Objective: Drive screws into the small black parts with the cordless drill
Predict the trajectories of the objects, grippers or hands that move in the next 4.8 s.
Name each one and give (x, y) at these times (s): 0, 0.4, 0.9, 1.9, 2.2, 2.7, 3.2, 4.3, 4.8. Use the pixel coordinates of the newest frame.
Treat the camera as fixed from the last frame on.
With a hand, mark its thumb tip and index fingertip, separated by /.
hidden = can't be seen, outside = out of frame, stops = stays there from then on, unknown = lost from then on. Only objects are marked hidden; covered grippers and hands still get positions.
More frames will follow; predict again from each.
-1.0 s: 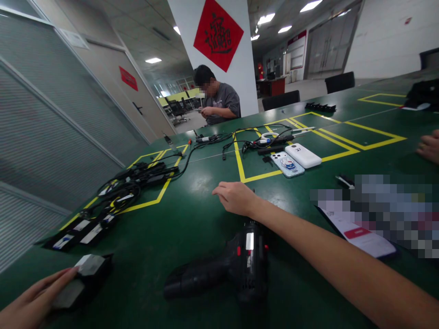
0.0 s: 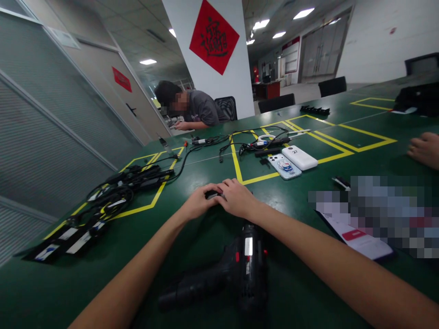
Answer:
black cordless drill: (236, 272) (236, 272) (236, 272) (236, 272) (236, 272) (232, 279) (153, 249) (153, 242) (159, 237)
small black part with white labels: (213, 196) (219, 194) (222, 193) (227, 190) (228, 188) (231, 186) stops
left hand: (221, 199)/(223, 195) (226, 200)/(228, 195) (226, 198)/(229, 192) (230, 195)/(230, 185) (216, 199)/(224, 189) (210, 298)/(226, 244) (167, 272)/(178, 253) (166, 260)/(183, 229) (170, 258)/(187, 233)
right hand: (216, 196)/(217, 189) (221, 193)/(220, 187) (224, 191)/(221, 186) (230, 190)/(226, 181) (230, 189)/(228, 180) (238, 171)/(234, 170) (231, 188)/(232, 174) stops

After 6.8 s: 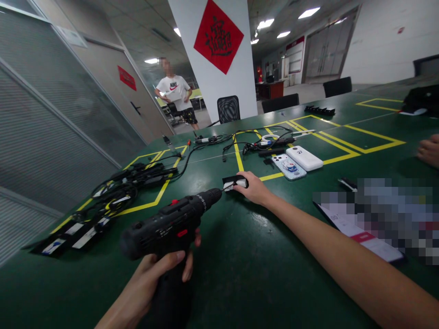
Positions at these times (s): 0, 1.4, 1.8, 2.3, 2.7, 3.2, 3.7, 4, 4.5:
left hand: (187, 248)/(197, 229) (190, 247)/(201, 236) (192, 247)/(202, 237) (192, 249)/(195, 259) (193, 249)/(199, 251) (191, 247)/(200, 243) (192, 248)/(201, 240) (191, 247)/(201, 235) (191, 248)/(198, 242)

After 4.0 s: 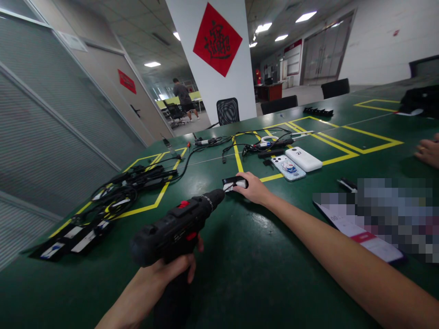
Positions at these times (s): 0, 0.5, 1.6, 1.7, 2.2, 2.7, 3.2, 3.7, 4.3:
left hand: (191, 249)/(201, 238) (191, 250)/(198, 244) (194, 249)/(202, 244) (194, 250)/(202, 244) (194, 250)/(202, 244) (196, 249)/(203, 243) (194, 250)/(203, 244) (194, 250)/(203, 244) (197, 250)/(203, 247)

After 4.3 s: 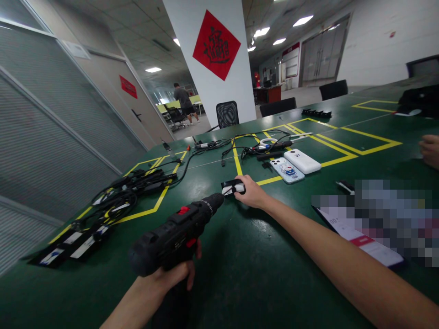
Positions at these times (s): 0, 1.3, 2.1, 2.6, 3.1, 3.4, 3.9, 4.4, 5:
left hand: (194, 255)/(201, 252) (195, 258)/(202, 243) (194, 256)/(200, 245) (193, 258)/(198, 242) (193, 255)/(196, 229) (195, 258)/(198, 231) (195, 259)/(198, 243) (194, 256)/(200, 251) (192, 258)/(197, 243)

